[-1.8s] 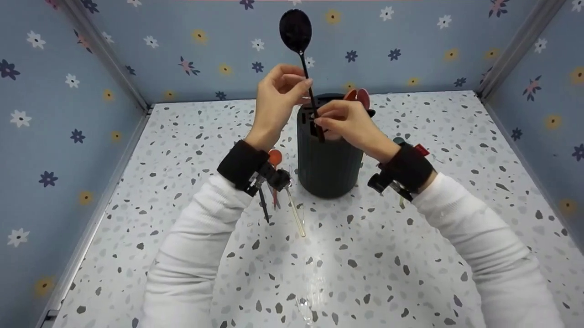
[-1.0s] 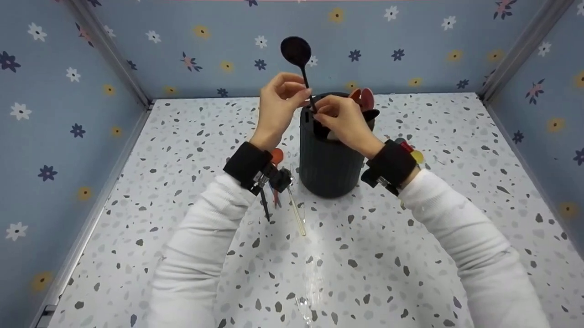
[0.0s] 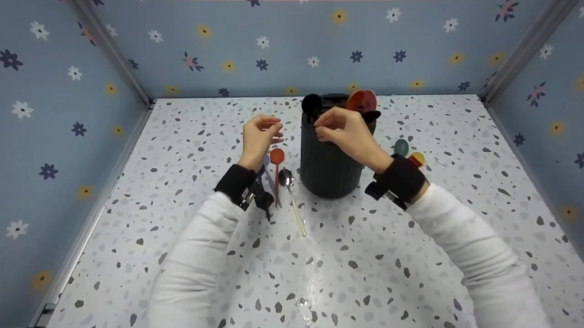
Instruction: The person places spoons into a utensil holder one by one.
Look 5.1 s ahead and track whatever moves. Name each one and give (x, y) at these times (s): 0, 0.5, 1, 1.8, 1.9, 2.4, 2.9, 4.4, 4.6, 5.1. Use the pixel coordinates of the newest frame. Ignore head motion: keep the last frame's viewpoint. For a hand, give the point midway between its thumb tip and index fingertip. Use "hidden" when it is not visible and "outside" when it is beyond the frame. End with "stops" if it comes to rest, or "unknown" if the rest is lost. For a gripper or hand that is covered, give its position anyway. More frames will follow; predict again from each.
dark navy spoon: (263, 193) (263, 193) (263, 193) (263, 193) (263, 193) (265, 189) (267, 189) (315, 186) stops
left hand: (274, 119) (263, 139) (263, 156) (252, 172) (252, 173) (254, 179) (253, 182) (275, 179) (279, 180) (290, 181)
right hand: (311, 124) (310, 145) (310, 167) (314, 188) (315, 189) (317, 195) (317, 202) (315, 207) stops

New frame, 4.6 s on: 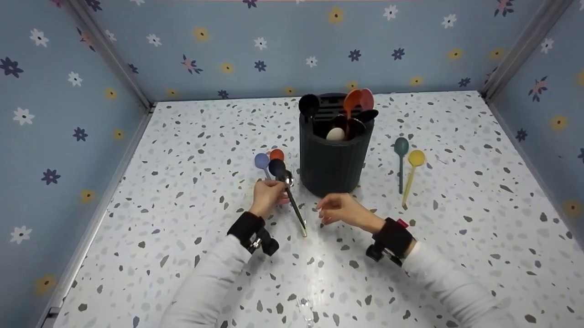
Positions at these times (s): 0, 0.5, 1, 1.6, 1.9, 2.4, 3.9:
dark navy spoon: (288, 191) (298, 192) (302, 191) (302, 183) (304, 175) (303, 163) (301, 93)
left hand: (279, 181) (289, 182) (292, 180) (294, 169) (296, 163) (297, 151) (295, 92)
right hand: (314, 208) (310, 208) (308, 210) (307, 199) (308, 194) (309, 184) (307, 123)

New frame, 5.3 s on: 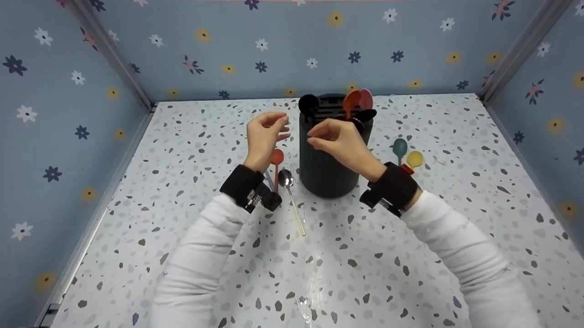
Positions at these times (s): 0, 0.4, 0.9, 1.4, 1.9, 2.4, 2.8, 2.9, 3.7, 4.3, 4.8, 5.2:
red-orange spoon: (276, 177) (276, 177) (276, 177) (276, 177) (276, 177) (276, 177) (276, 177) (278, 177) (280, 177) (276, 173) (286, 174) (297, 177)
left hand: (281, 112) (274, 130) (269, 149) (266, 167) (269, 172) (269, 171) (269, 170) (270, 171) (272, 173) (273, 174) (281, 175) (291, 178)
right hand: (303, 135) (302, 152) (305, 170) (308, 185) (310, 194) (311, 198) (313, 199) (313, 200) (316, 201) (314, 201) stops

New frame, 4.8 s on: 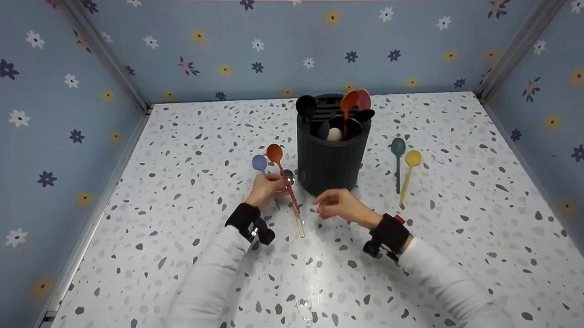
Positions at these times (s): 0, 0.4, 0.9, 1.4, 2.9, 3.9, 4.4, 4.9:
red-orange spoon: (285, 178) (295, 180) (301, 183) (300, 177) (301, 106) (307, 87) (309, 89) (313, 106)
left hand: (280, 176) (290, 179) (297, 183) (297, 176) (298, 110) (302, 89) (302, 93) (283, 109)
right hand: (311, 203) (310, 201) (305, 203) (305, 199) (307, 138) (305, 111) (305, 110) (305, 122)

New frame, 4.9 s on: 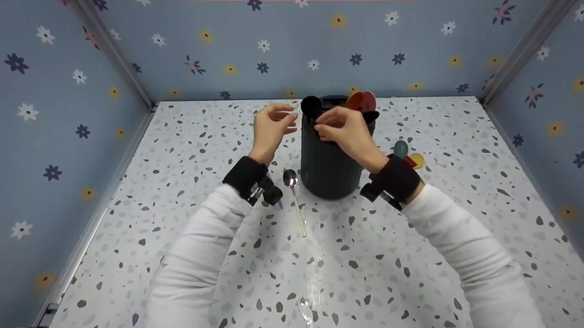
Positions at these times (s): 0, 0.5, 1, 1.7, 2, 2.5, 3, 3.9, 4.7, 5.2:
red-orange spoon: (319, 106) (322, 122) stops
lavender spoon: (279, 203) (279, 203) (279, 203) (279, 203) (279, 203) (279, 203) (271, 180) (277, 181) (288, 186) (298, 188)
left hand: (289, 108) (275, 130) (272, 143) (264, 156) (261, 163) (259, 168) (260, 169) (265, 173) (277, 173) (286, 177)
right hand: (310, 121) (306, 150) (306, 171) (309, 189) (308, 193) (310, 198) (311, 200) (311, 204) stops

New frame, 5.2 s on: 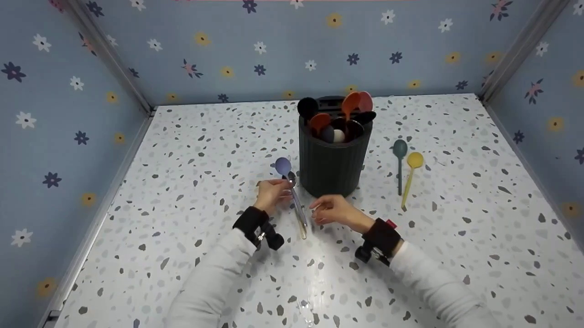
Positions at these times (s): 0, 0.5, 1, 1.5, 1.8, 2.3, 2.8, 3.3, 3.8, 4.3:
lavender spoon: (293, 191) (299, 193) (302, 192) (305, 188) (304, 184) (307, 179) (310, 169) (312, 151) (313, 131) (312, 106)
left hand: (285, 179) (291, 183) (293, 181) (296, 178) (297, 175) (299, 168) (302, 158) (304, 139) (305, 120) (306, 96)
right hand: (307, 209) (304, 209) (306, 207) (308, 205) (307, 202) (311, 197) (315, 188) (316, 173) (316, 156) (315, 134)

